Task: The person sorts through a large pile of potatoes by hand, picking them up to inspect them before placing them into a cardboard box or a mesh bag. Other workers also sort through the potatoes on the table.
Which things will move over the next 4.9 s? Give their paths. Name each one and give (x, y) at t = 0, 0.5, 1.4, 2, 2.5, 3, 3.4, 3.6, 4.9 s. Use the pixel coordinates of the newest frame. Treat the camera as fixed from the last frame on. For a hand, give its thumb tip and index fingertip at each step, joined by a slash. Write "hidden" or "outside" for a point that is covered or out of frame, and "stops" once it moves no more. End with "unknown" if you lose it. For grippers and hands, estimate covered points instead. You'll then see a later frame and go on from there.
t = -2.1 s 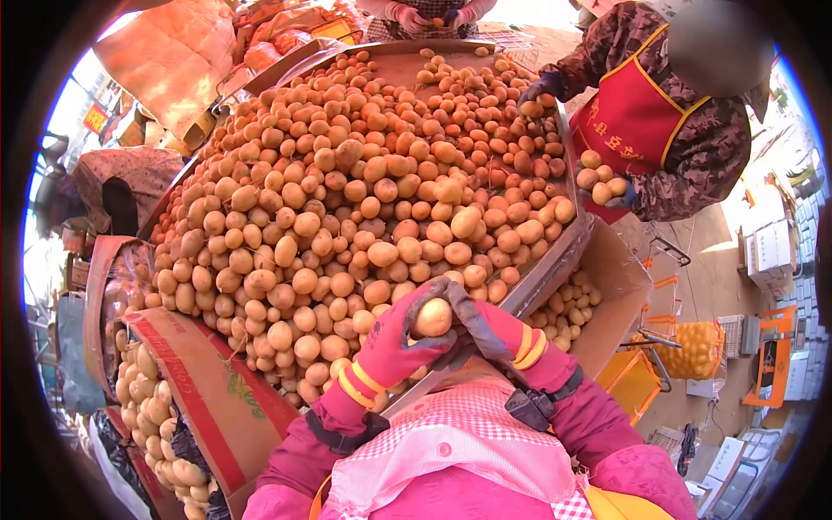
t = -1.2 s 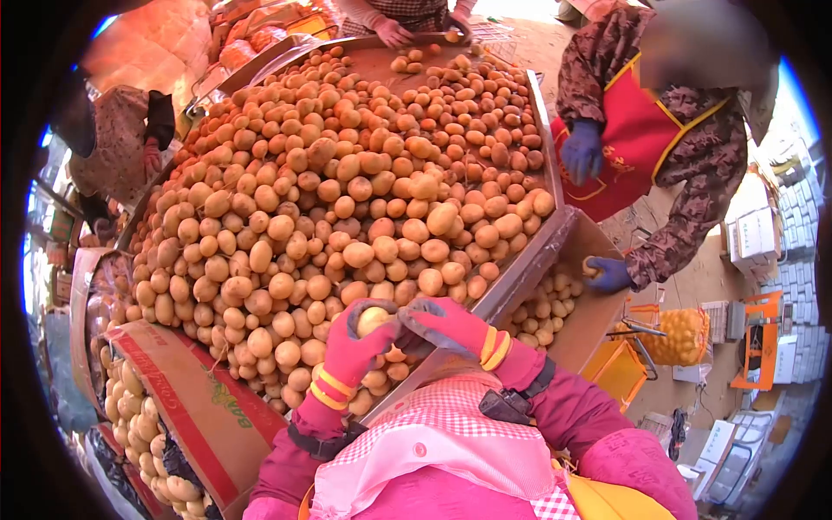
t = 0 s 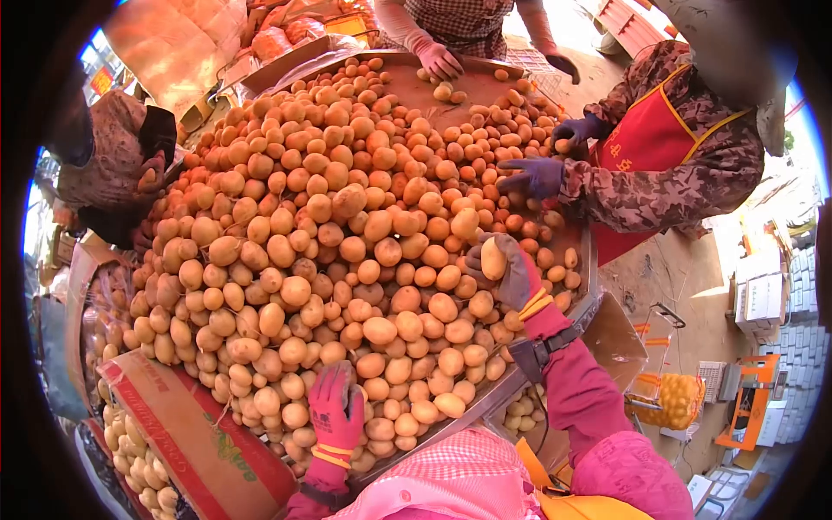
oblong yellow potato: (493, 259) (433, 297) (379, 405) (360, 380) (375, 408) (390, 412) (408, 416) (521, 375) hidden
left hand: (360, 394)/(348, 369) (398, 369)/(394, 348) (363, 385)/(371, 359) (373, 387)/(344, 341) (394, 414)/(362, 364) (403, 420)/(390, 379) (391, 407)/(391, 381) (385, 411)/(387, 384) (338, 387)/(332, 362)
right hand: (476, 254)/(463, 240) (437, 259)/(412, 269) (394, 410)/(388, 429) (396, 386)/(386, 394) (404, 388)/(405, 379) (427, 389)/(442, 352) (410, 433)/(400, 389) (505, 379)/(520, 354) (355, 176)/(361, 154)

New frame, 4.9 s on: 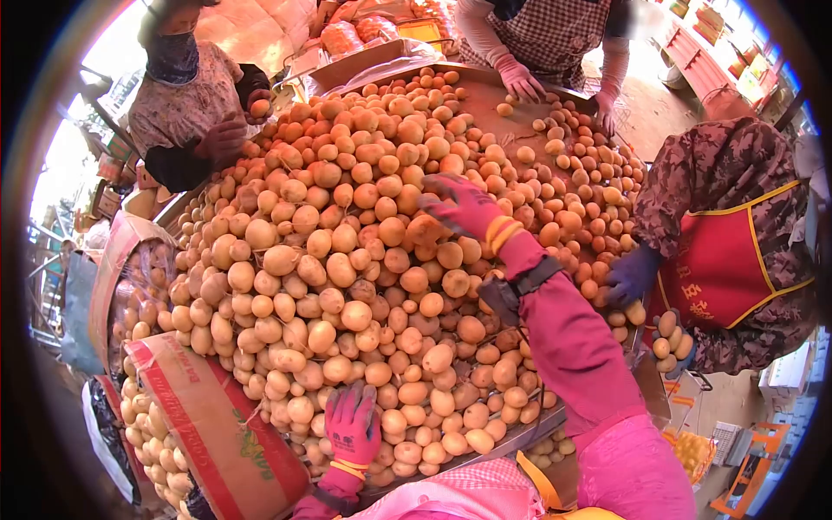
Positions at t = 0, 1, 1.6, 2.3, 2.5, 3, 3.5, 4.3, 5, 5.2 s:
large round potato: hidden hidden hidden hidden hidden (540, 274) (446, 447) (431, 454) (432, 438) (445, 451)
oval tan potato: hidden hidden hidden hidden hidden (557, 308) (478, 479) (469, 484) (550, 436) (594, 442)
left hand: (378, 412)/(377, 389) (442, 409)/(413, 353) (501, 389)/(514, 350) (410, 405)/(394, 367) (413, 402)/(394, 363) (407, 399)/(394, 367) (447, 455)/(430, 415) (451, 484)/(444, 422) (448, 462)/(433, 403) (461, 475)/(456, 416)
right hand: (429, 206)/(436, 181) (555, 392)/(582, 362) (540, 392)/(560, 357) (564, 236)/(571, 230) (543, 247)/(553, 229) (542, 287)/(534, 264) (463, 455)/(438, 425) (446, 459)/(433, 438) (546, 446)/(547, 413) (588, 435)/(589, 425)

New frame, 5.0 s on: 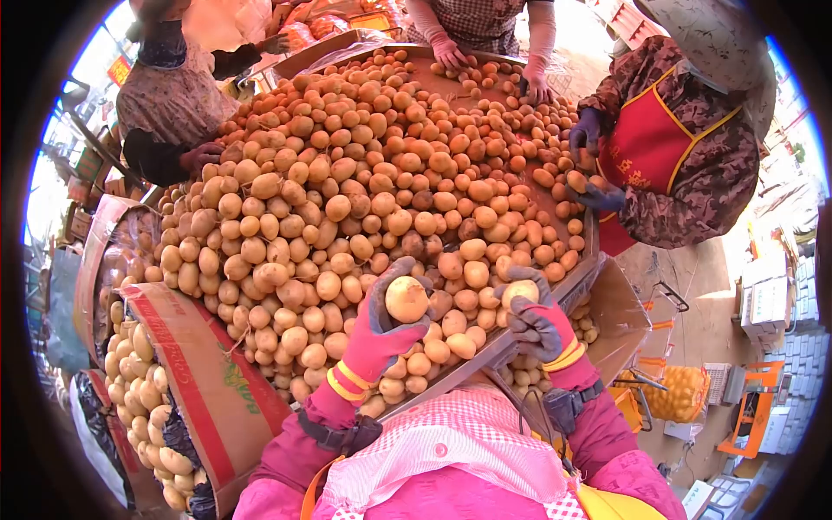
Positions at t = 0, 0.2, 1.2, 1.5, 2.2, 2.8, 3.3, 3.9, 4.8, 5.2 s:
oval tan potato: (520, 296) (571, 325) hidden hidden hidden hidden hidden hidden hidden hidden
left hand: (426, 322)/(404, 264) (440, 334)/(426, 268) (361, 331)/(350, 301) (365, 355)/(360, 328) (364, 351)/(364, 329) (414, 387)/(394, 338) (475, 277)/(466, 230) (391, 362)/(383, 330) (336, 363)/(323, 336) (336, 364)/(326, 340)
right hand: (519, 305)/(512, 276) (563, 318)/(562, 309) (597, 396)/(612, 386) (469, 305)/(468, 273) (451, 191)/(456, 165) (511, 241)/(524, 210) (515, 298)/(531, 270) (520, 298)/(535, 270) (578, 396)/(566, 408) (558, 422)/(562, 419)

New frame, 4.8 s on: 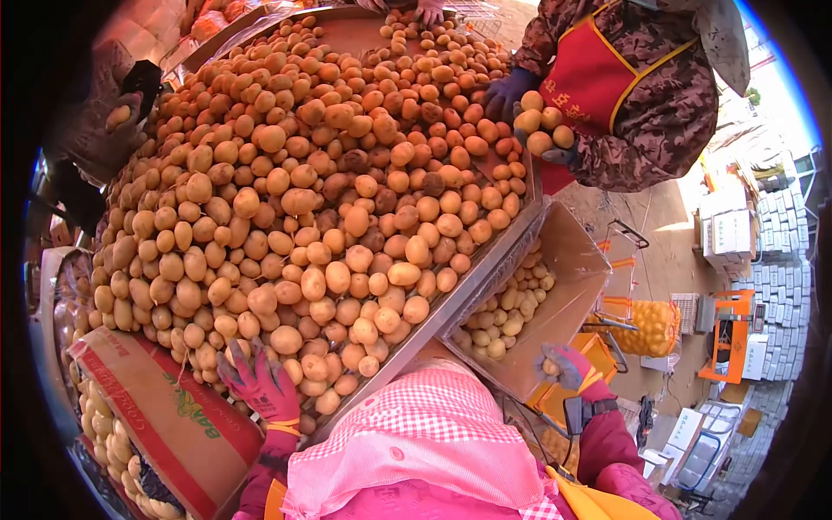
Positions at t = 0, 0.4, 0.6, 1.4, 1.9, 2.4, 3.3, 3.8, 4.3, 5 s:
pale yellow potato: hidden hidden hidden hidden (281, 325) (309, 317) hidden hidden hidden hidden
small yellow potato: hidden hidden hidden hidden hidden hidden hidden (270, 319) (320, 336) (305, 324)
thin dry potato stem: hidden hidden hidden hidden hidden hidden hidden (223, 325) (214, 373) (273, 347)
left hand: (276, 365)/(256, 340) (278, 367)/(260, 343) (277, 368)/(256, 344) (276, 365)/(254, 345) (289, 343)/(295, 293) (306, 347)/(312, 303) (285, 323)/(287, 307) (268, 322)/(271, 286) (322, 343)/(312, 314) (313, 326)/(315, 315)
right hand: (548, 350)/(537, 364) (532, 379)/(535, 374) (456, 279)/(456, 253) (311, 264)/(314, 227) (320, 306)/(322, 292) (346, 289)/(339, 272) (302, 252)/(292, 226) (314, 304)/(314, 285) (314, 330)/(303, 309) (298, 328)/(314, 313)

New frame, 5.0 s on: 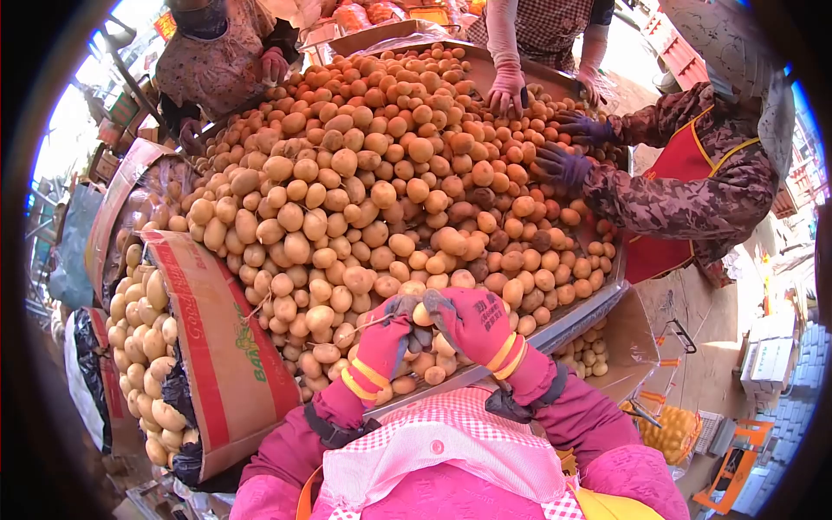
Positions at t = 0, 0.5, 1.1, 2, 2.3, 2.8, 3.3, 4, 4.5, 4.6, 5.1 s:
thin dry potato stem: (370, 324) (325, 416) hidden hidden hidden hidden hidden hidden hidden hidden hidden
large oblong potato: hidden hidden hidden hidden hidden hidden hidden hidden (561, 258) (576, 280) (588, 379)
left hand: (417, 320)/(420, 311) (367, 398)/(368, 394) (334, 477)/(328, 468) (429, 350)/(409, 288) (459, 303)/(453, 236) (488, 283)/(502, 245) (417, 334)/(406, 299) (432, 333)/(430, 293) (463, 332)/(470, 292) (474, 308)/(480, 270) (536, 352)/(560, 328)
right hand: (420, 314)/(433, 308) (483, 299)/(488, 269) (447, 333)/(446, 305) (542, 230)/(550, 197) (555, 284)/(567, 255) (539, 291)/(553, 268) (537, 253)/(536, 228) (511, 263)/(514, 246) (609, 245)/(561, 236) (624, 261)/(573, 249) (602, 372)/(588, 362)

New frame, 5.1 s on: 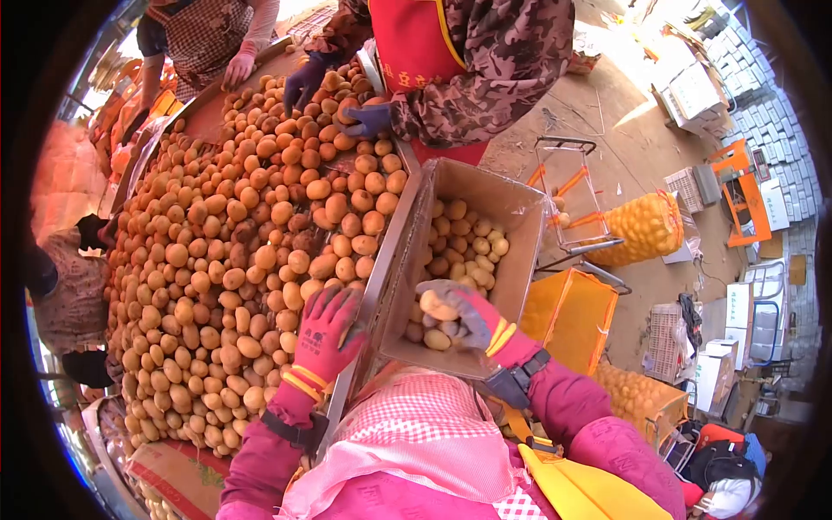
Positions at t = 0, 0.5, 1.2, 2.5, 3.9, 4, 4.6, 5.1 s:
large oblong potato: (439, 305) (567, 257) hidden hidden hidden hidden hidden hidden
left hand: (355, 330)/(352, 294) (269, 422)/(237, 413) (252, 415)/(210, 407) (273, 387)/(248, 367) (214, 395)/(190, 383) (235, 425)/(211, 414) (302, 413)/(281, 389) (282, 451)/(254, 444)
right hand: (445, 288)/(428, 286) (584, 262)/(560, 255) (303, 384)/(274, 353) (230, 301)/(224, 303) (273, 306)/(252, 285) (258, 288)/(241, 267) (258, 280)/(240, 257) (301, 360)/(269, 347)

